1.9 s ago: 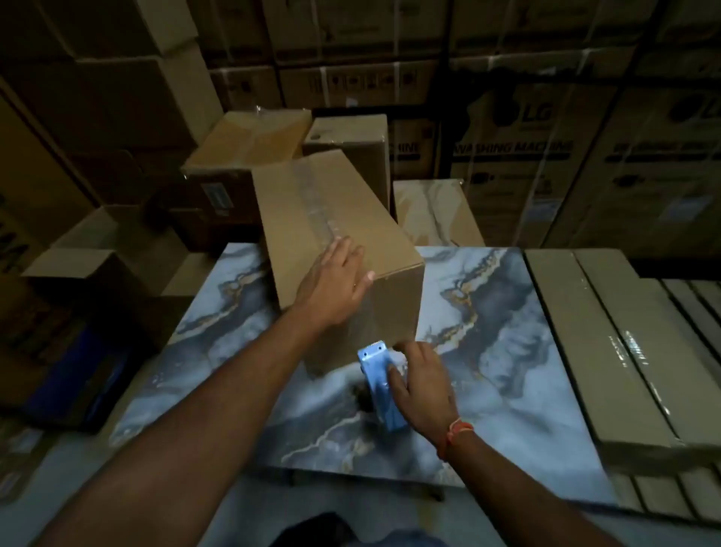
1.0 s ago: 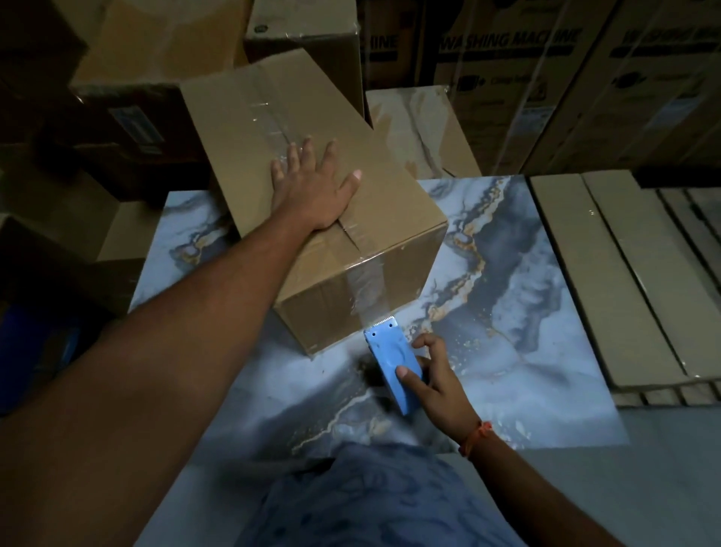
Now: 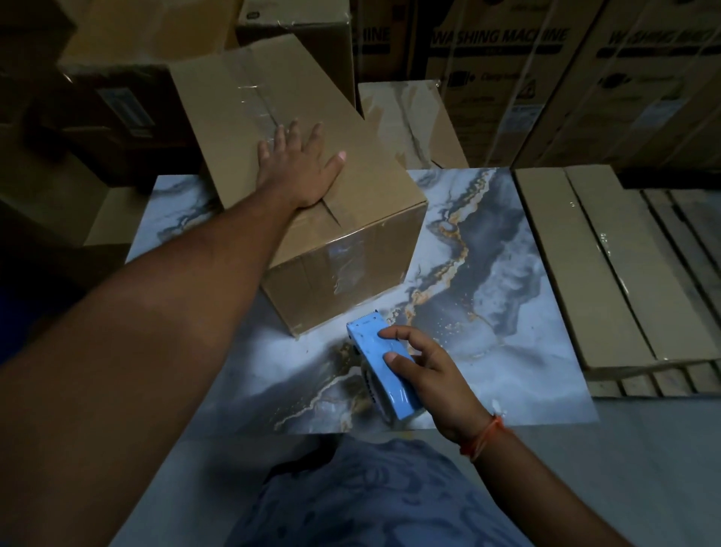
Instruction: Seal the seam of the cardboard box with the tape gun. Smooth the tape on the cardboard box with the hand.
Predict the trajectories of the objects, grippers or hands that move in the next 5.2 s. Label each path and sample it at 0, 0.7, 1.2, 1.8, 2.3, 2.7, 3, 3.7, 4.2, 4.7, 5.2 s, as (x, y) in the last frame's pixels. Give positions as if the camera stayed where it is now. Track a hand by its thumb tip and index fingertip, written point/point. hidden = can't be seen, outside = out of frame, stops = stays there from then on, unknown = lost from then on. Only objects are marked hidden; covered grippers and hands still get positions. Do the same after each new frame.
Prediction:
blue tape gun: (383, 367) (379, 357) (381, 364) (396, 410) (445, 335) (459, 340) (452, 337) (455, 349) stops
left hand: (341, 154)/(315, 123) (341, 152)/(316, 123) (342, 154)/(316, 123) (339, 157)/(313, 126) (342, 154)/(316, 124) (342, 153)/(317, 124) (344, 160)/(319, 126) (337, 200)/(350, 160) (338, 199)/(349, 161) (338, 199)/(349, 160) (289, 155)/(303, 124)
right hand: (389, 354)/(383, 338) (381, 341)/(374, 326) (384, 355)/(374, 341) (398, 388)/(391, 384) (426, 358)/(424, 330) (442, 363)/(432, 330) (434, 379)/(445, 338) (328, 328)/(360, 290) (302, 275)/(351, 257) (309, 266)/(357, 257) (285, 245)/(359, 244)

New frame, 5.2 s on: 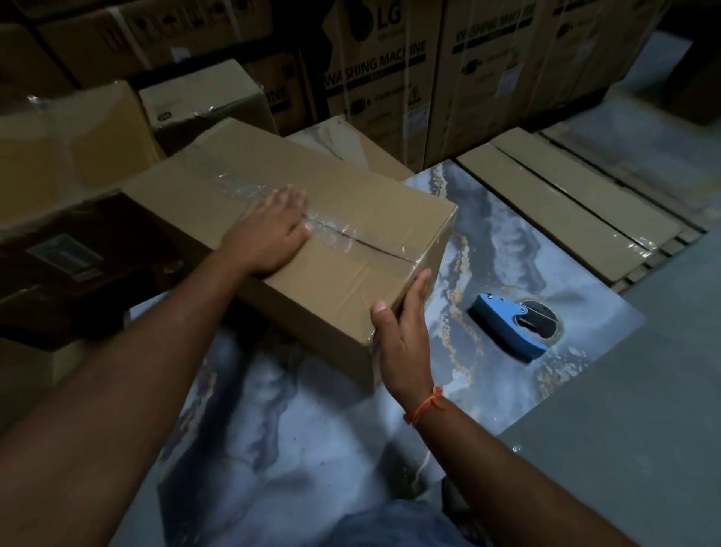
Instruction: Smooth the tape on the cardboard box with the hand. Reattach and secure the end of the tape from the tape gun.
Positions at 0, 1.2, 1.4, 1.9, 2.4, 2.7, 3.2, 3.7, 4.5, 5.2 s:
blue tape gun: (516, 325) (516, 325) (509, 317) (500, 316) (476, 298) (480, 301) (509, 287) (557, 267) (529, 275) (510, 291)
left hand: (309, 221)/(303, 189) (419, 303)/(432, 260) (432, 319)/(435, 277) (511, 343)/(493, 331) (502, 297)/(505, 282) (492, 300)/(493, 289) (537, 292)/(541, 278) (596, 272)/(601, 252) (571, 278)/(579, 257) (554, 300)/(564, 281)
right hand: (378, 300)/(426, 268) (505, 340)/(498, 322) (537, 340)/(528, 324) (539, 348)/(526, 330) (517, 333)/(501, 308) (543, 289)/(531, 272) (551, 260)/(531, 254) (597, 219)/(606, 250) (563, 236)/(566, 249) (542, 261)/(549, 267)

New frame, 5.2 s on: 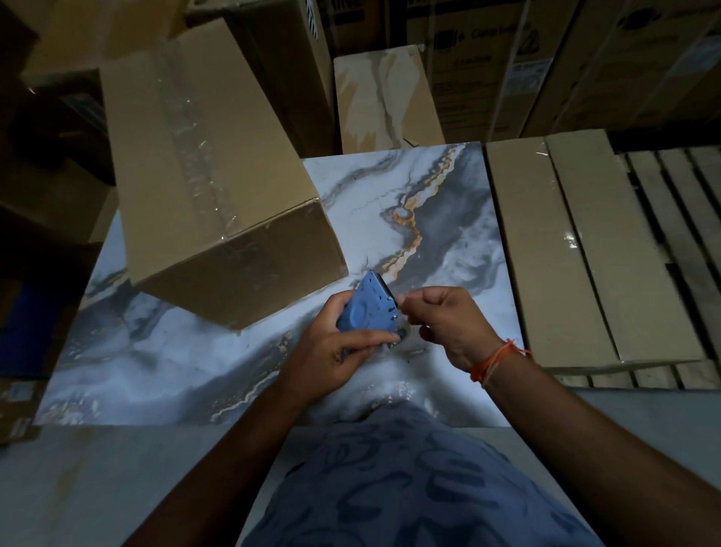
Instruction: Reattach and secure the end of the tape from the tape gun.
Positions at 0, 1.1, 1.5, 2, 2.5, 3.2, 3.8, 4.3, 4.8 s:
blue tape gun: (370, 312) (361, 328) (359, 335) (366, 330) (400, 331) (411, 332) (415, 338) (407, 333) (401, 339)
left hand: (377, 344)/(395, 331) (355, 364)/(374, 353) (362, 372)/(356, 349) (370, 364)/(357, 323) (385, 365)/(410, 343) (406, 338)/(414, 297) (416, 340)/(417, 306) (408, 334)/(412, 305) (404, 306)/(420, 287)
right hand: (398, 299)/(399, 309) (441, 277)/(438, 289) (442, 298)/(439, 309) (475, 280)/(471, 294) (476, 284)/(477, 298) (468, 290)/(465, 295) (456, 324)/(455, 295) (425, 326)/(426, 331) (425, 324)/(428, 289)

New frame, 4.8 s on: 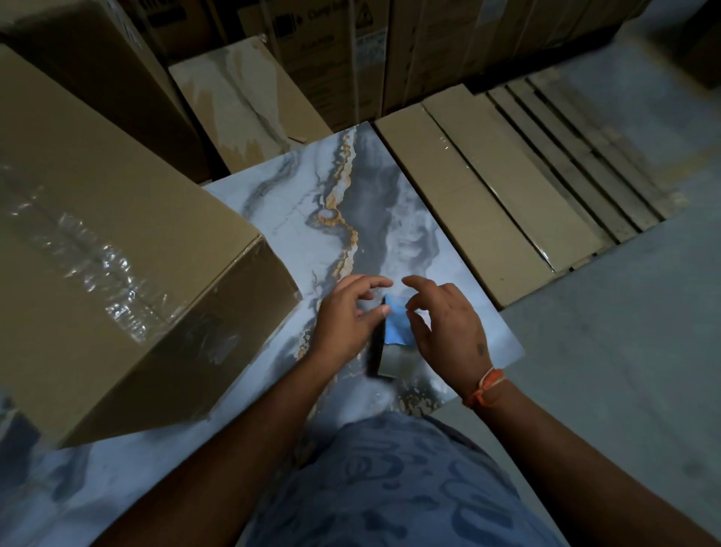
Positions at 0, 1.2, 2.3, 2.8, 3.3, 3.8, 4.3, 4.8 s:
blue tape gun: (397, 334) (397, 334) (397, 334) (397, 334) (397, 334) (397, 334) (397, 334) (400, 350)
left hand: (385, 308)/(394, 282) (392, 298)/(398, 298) (393, 296)/(390, 302) (394, 302)/(388, 311) (386, 314)/(384, 315) (388, 319)/(393, 314) (388, 329)/(393, 324) (392, 326)/(392, 325)
right hand: (414, 316)/(405, 282) (420, 317)/(421, 297) (420, 301)/(415, 308) (415, 304)/(412, 316) (411, 316)/(437, 314) (417, 322)/(415, 313) (413, 325)/(405, 321) (409, 332)/(408, 338)

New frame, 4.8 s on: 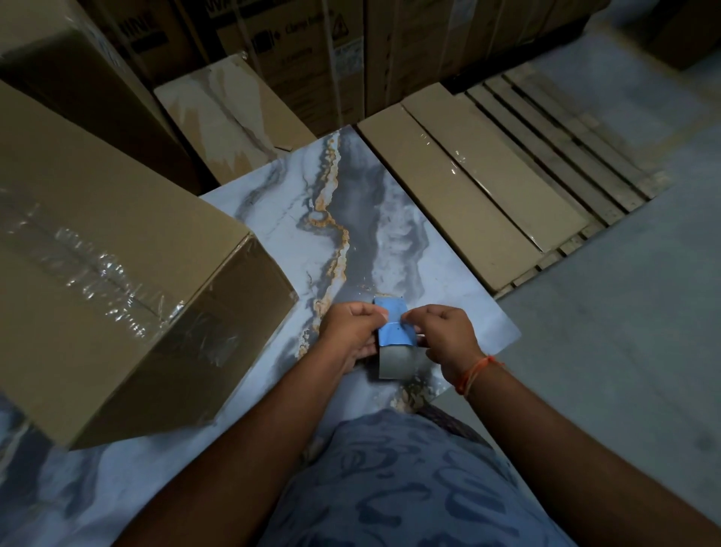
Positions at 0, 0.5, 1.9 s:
blue tape gun: (395, 335) (388, 316) (369, 307)
left hand: (387, 316)/(387, 315) (383, 310)/(384, 305) (376, 324)/(380, 328)
right hand: (405, 320)/(404, 324) (402, 304)/(402, 291) (418, 337)/(410, 325)

